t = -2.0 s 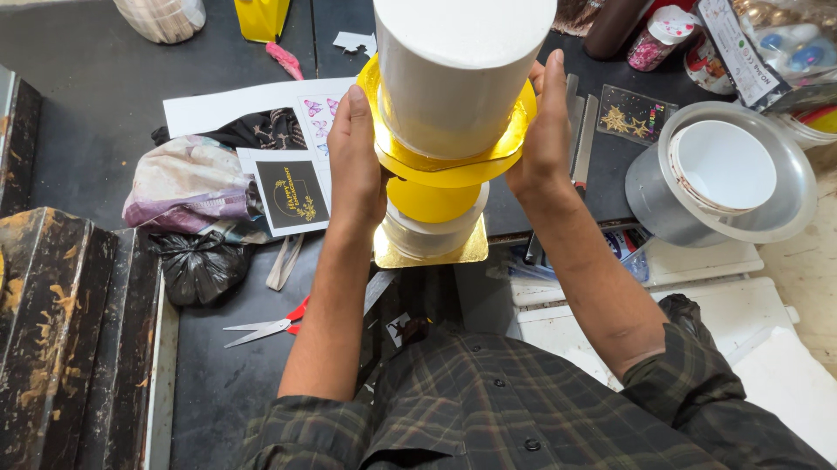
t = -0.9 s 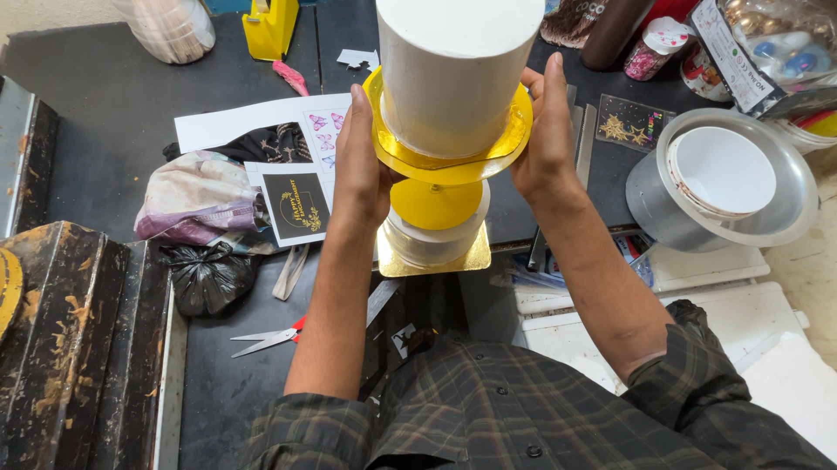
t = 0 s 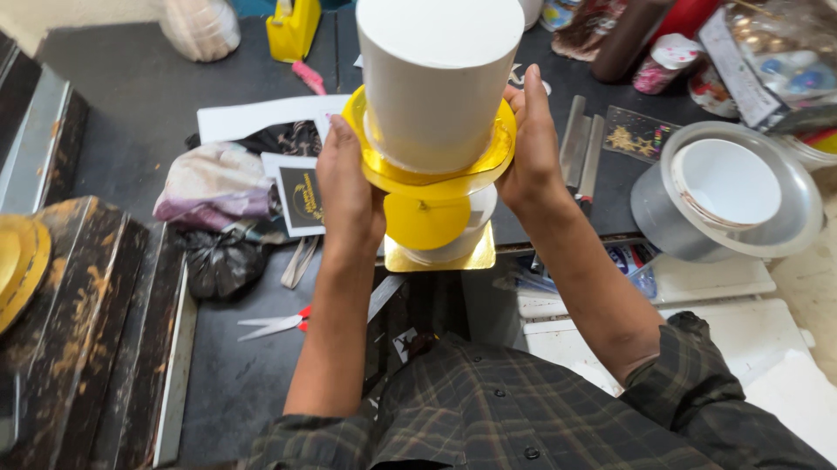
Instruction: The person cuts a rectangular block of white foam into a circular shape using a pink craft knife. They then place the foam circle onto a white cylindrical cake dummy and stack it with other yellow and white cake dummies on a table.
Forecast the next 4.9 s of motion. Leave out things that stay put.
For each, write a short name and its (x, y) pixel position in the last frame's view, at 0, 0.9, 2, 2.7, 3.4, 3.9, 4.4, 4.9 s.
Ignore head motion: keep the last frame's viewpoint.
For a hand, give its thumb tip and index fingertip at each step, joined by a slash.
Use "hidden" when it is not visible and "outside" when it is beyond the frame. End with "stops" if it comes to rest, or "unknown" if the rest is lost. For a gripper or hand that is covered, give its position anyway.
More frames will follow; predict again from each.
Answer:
white cylindrical cake dummy on yellow stand: (435, 94) (238, 411) (214, 406) stops
white square foam block: hidden (443, 187) (443, 187) (438, 184) (444, 130) (543, 191) (566, 315) (543, 376)
left hand: (336, 119)/(368, 101) outside/(179, 440) outside/(152, 450) (388, 387)/(389, 383) (401, 333)/(398, 327) (424, 321)/(422, 309) (471, 359)/(468, 347) (455, 401)/(459, 385)
right hand: (535, 69)/(468, 79) (303, 315)/(271, 331) (345, 275)/(324, 289) (448, 222)/(426, 148) (457, 164)/(439, 93) (618, 185)/(505, 169) (627, 295)/(523, 286) (615, 364)/(512, 329)

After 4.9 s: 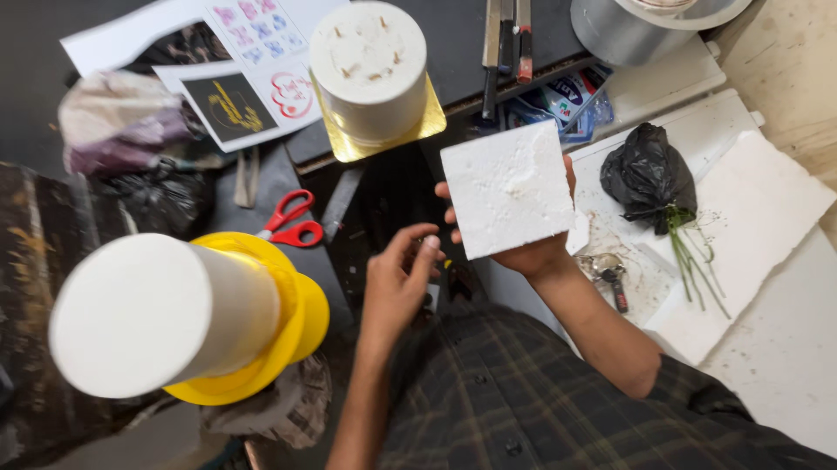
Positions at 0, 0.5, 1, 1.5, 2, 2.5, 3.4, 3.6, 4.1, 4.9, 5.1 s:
white square foam block: (509, 189) (489, 276) (575, 337) (632, 385) (629, 385) (653, 398) (645, 394) (647, 396) (643, 397) stops
pink craft knife: hidden (728, 448) (728, 448) (740, 448) (736, 445) (705, 433) (692, 422) (691, 420) (685, 424) (696, 439) (692, 436)
left hand: (433, 242)/(435, 231) (435, 307)/(453, 281) (546, 340)/(540, 324) (617, 392)/(595, 374) (623, 406)/(584, 390) (658, 423)/(662, 385) (654, 436)/(667, 390) (654, 436)/(668, 390) (648, 418)/(659, 387) (648, 431)/(658, 389) (644, 427)/(657, 386)
right hand: (573, 155)/(467, 153) (467, 317)/(512, 250) (663, 371)/(704, 349) outside/(745, 460) (729, 468)/(733, 467) (705, 457)/(694, 446) (690, 434)/(693, 426) (689, 433)/(692, 426) (680, 433)/(684, 425) (691, 444)/(694, 423) (683, 442)/(691, 419)

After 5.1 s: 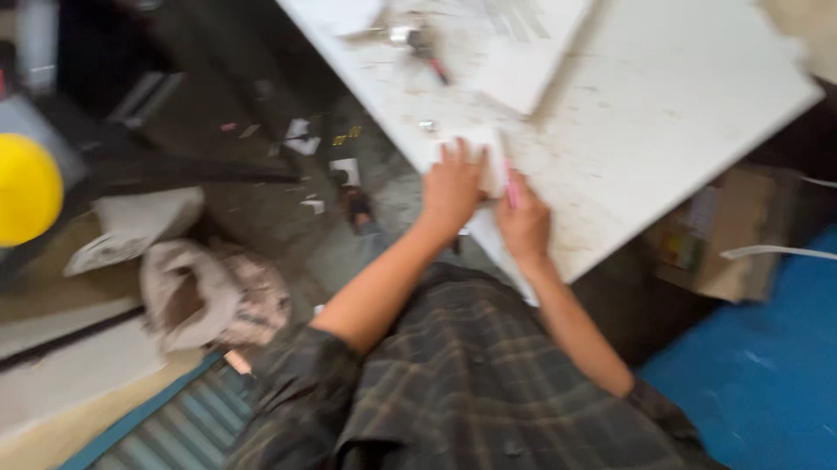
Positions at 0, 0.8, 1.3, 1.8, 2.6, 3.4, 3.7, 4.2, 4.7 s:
pink craft knife: (510, 180) (506, 157) (507, 151) (508, 157) (513, 166) (519, 191) (521, 197) (519, 195) (521, 182)
right hand: (504, 191)/(505, 163) (507, 178)/(506, 161) (511, 173)/(508, 159) (513, 177)/(509, 162) (517, 192)/(514, 180) (523, 213)/(521, 200) (525, 221)/(522, 204) (521, 223)/(521, 196) (521, 205)/(522, 190)

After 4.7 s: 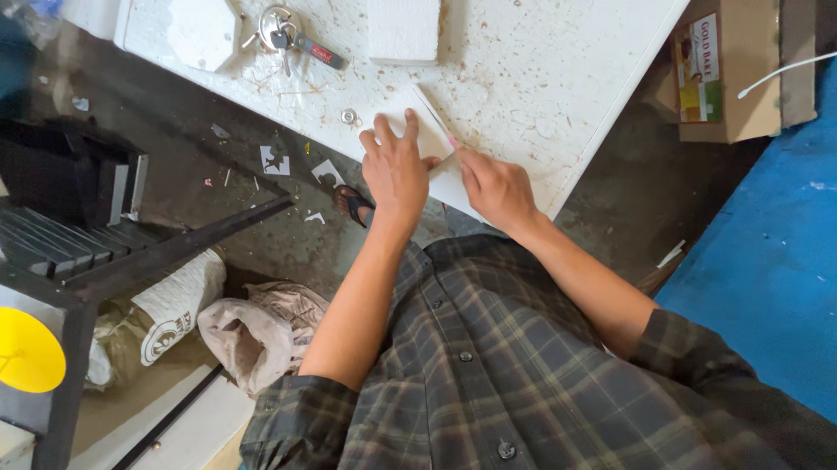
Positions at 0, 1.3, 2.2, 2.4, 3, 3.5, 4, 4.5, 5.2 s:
white square foam block: (407, 128) (413, 134) (432, 179) (427, 182) (394, 153) (388, 149) (388, 145) (389, 146) (394, 142)
pink craft knife: (452, 142) (483, 174) (508, 125) (471, 109) (476, 113) (424, 136) stops
thin white foam strip: (433, 115) (444, 111) hidden hidden (575, 75) (575, 75) hidden hidden hidden
left hand: (434, 165)/(409, 111) (438, 164)/(390, 97) (415, 179)/(404, 164) (411, 189)/(398, 167) (381, 161)/(364, 165) (421, 170)/(404, 132) (424, 169)/(411, 130) stops
right hand: (463, 165)/(457, 149) (495, 198)/(486, 176) (493, 141)/(504, 128) (461, 137)/(467, 126) (483, 130)/(484, 121) (433, 149)/(433, 140) (435, 152)/(435, 147) (434, 153)/(434, 149) (436, 148)/(438, 142)

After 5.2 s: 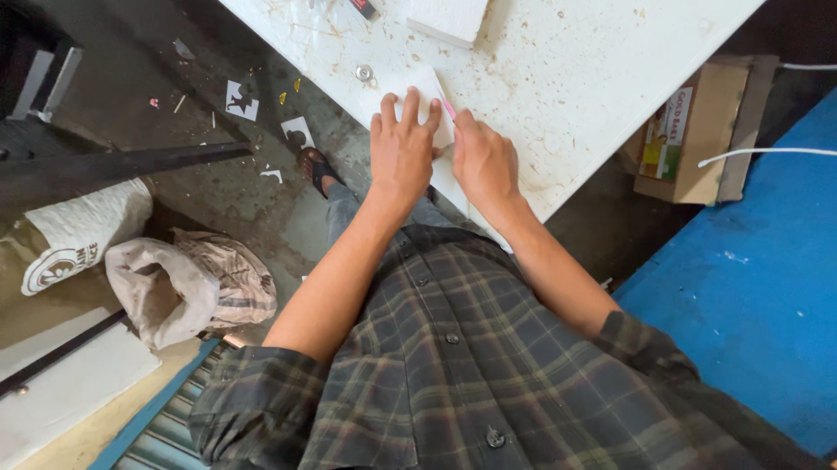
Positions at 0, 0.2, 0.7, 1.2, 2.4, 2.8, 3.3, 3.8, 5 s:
white square foam block: (411, 111) (410, 107) (413, 108) (414, 110) (425, 103) (435, 145) (394, 212) (289, 199) (387, 116)
pink craft knife: (449, 108) (447, 107) (454, 120) (465, 141) (495, 157) (491, 109) (468, 136) hidden (452, 133)
thin white foam strip: hidden hidden hidden hidden (448, 94) (425, 105) (425, 159) hidden (433, 217)
left hand: (430, 154)/(435, 101) (430, 154)/(434, 101) (435, 153)/(436, 100) (434, 154)/(435, 100) (437, 150)/(407, 58) (437, 158)/(415, 99) (390, 242)/(370, 175) (289, 223)/(236, 183) (399, 119)/(373, 80)
right hand: (456, 128)/(459, 123) (456, 134)/(458, 125) (464, 144)/(467, 141) (469, 160)/(471, 153) (499, 181)/(508, 163) (463, 165)/(485, 119) (440, 179)/(426, 176) (426, 151)/(437, 119) (459, 155)/(461, 137)

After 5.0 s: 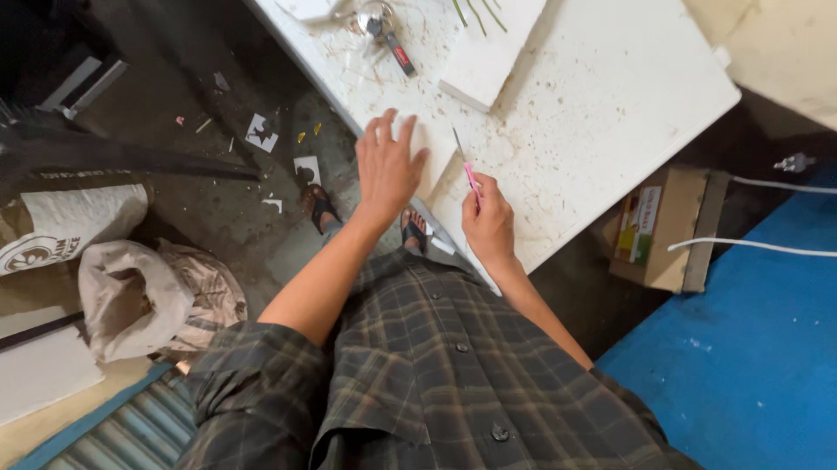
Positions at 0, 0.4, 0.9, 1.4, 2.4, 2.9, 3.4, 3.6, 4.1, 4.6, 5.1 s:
left hand: (425, 154)/(410, 119) (442, 171)/(429, 131) (442, 173)/(430, 132) (441, 173)/(430, 131) (431, 185)/(444, 141) (430, 184)/(449, 143) (430, 182)/(449, 143) (433, 184)/(451, 143) (446, 171)/(442, 128) (447, 170)/(449, 134) (447, 169)/(449, 132)

